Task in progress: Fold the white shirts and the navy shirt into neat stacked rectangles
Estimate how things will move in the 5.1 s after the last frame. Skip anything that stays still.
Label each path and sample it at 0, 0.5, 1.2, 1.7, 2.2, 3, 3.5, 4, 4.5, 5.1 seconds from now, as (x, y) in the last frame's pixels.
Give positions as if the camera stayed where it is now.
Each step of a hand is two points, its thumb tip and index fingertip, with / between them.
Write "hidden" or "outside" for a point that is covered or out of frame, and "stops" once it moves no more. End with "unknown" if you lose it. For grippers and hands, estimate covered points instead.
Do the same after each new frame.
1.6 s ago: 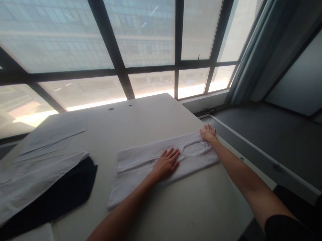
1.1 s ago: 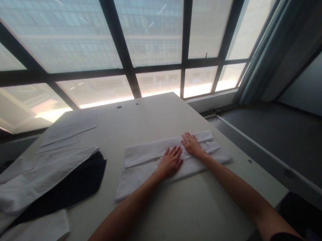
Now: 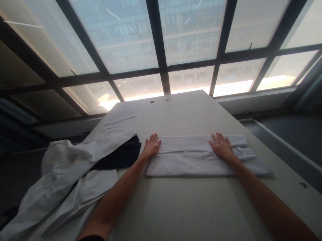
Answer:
white shirt: (201, 155) (201, 155) (196, 152) (195, 153) (194, 154) (194, 155) (195, 155) (186, 156) stops
left hand: (160, 141)/(158, 135) (207, 148)/(205, 140) (212, 151)/(216, 146) (211, 150)/(214, 147) (212, 150)/(213, 149) unknown
right hand: (211, 141)/(213, 135) (212, 141)/(213, 135) (243, 145)/(240, 144) (255, 151)/(253, 148) (252, 151)/(251, 149) (250, 149)/(249, 153) (247, 145)/(245, 138) (212, 151)/(211, 141) (222, 158)/(218, 150) (216, 150)/(213, 142)

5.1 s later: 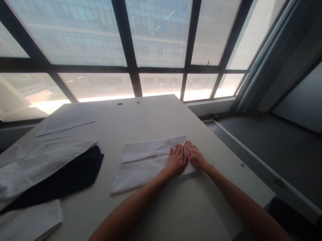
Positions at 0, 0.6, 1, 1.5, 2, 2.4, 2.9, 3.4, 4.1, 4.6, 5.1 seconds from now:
white shirt: (157, 162) (158, 162) (157, 162) (160, 161) (160, 161) (160, 161) (160, 162) (160, 162) (161, 161) (162, 162) (171, 159)
left hand: (187, 158)/(184, 147) (181, 153)/(182, 145) (175, 147)/(173, 140) (173, 146)/(169, 140) (138, 154)/(135, 147) (121, 158)/(119, 153) (120, 172)/(117, 173) (120, 174)/(119, 172) (122, 175)/(118, 174) (125, 167)/(120, 159) (166, 167)/(171, 153)
right hand: (187, 151)/(184, 144) (185, 140)/(183, 133) (186, 162)/(185, 150) (176, 174)/(175, 159) (176, 175)/(175, 159) (176, 175)/(174, 160) (177, 140)/(176, 137) (172, 137)/(172, 138) (170, 145)/(171, 139) stops

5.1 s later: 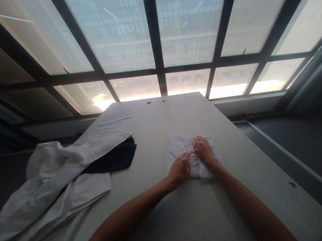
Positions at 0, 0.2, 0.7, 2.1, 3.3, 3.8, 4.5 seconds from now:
left hand: (188, 164)/(193, 151) (185, 156)/(188, 149) (177, 136)/(177, 134) (184, 167)/(185, 151) (187, 158)/(183, 146) (197, 152)/(193, 143) (197, 174)/(195, 158)
right hand: (194, 144)/(194, 139) (194, 144)/(194, 138) (184, 165)/(185, 161) (197, 171)/(194, 171) (194, 172)/(192, 174) (210, 147)/(205, 145) (193, 140)/(194, 135)

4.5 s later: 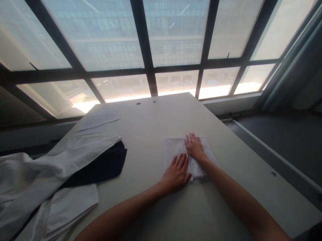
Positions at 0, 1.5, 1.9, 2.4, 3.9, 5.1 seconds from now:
white shirt: (190, 158) (192, 156) (182, 158) (177, 160) (176, 159) (186, 156)
left hand: (192, 174)/(189, 158) (192, 155)/(189, 145) (185, 164)/(189, 158) (170, 151)/(172, 151) (178, 160)/(178, 150) (184, 151)/(187, 142)
right hand: (186, 140)/(187, 136) (207, 151)/(202, 144) (187, 149)/(185, 138) (176, 146)/(172, 142) (193, 176)/(181, 164) (197, 144)/(193, 138)

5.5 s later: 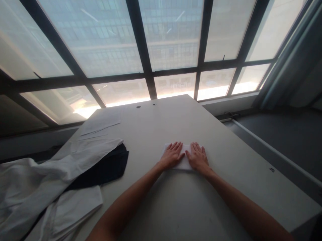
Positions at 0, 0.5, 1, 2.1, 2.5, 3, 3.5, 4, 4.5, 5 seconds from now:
left hand: (183, 153)/(183, 144) (159, 145)/(162, 141) (159, 154)/(161, 150) (157, 153)/(161, 146) (181, 155)/(179, 146) (157, 152)/(158, 146) (166, 166)/(172, 161) (169, 168)/(174, 163) (179, 150)/(177, 142) (156, 149)/(155, 144)
right hand: (188, 151)/(191, 144) (196, 147)/(196, 141) (191, 142)/(188, 137) (164, 165)/(164, 153) (184, 153)/(185, 144) (199, 143)/(197, 138) (199, 162)/(186, 155) (205, 161)/(191, 153) (181, 150)/(182, 142) (196, 143)/(196, 137)

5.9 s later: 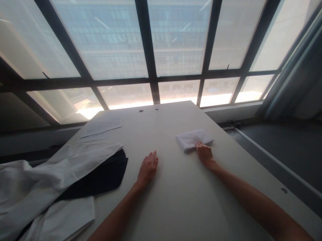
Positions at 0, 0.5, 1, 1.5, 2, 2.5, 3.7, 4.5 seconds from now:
white shirt: (194, 139) (196, 124) (199, 121) stops
left hand: (157, 158)/(157, 152) (158, 159)/(157, 151) (158, 158)/(157, 150) (159, 159)/(158, 150) (159, 159)/(159, 151) (159, 161)/(161, 154) (159, 166)/(161, 159) (75, 186)/(74, 176)
right hand: (198, 147)/(194, 145) (200, 129)/(197, 128) (186, 134)/(189, 127) (187, 130)/(188, 125) (179, 142)/(180, 136) (171, 155)/(171, 147) (168, 163)/(164, 156) (168, 163)/(165, 156)

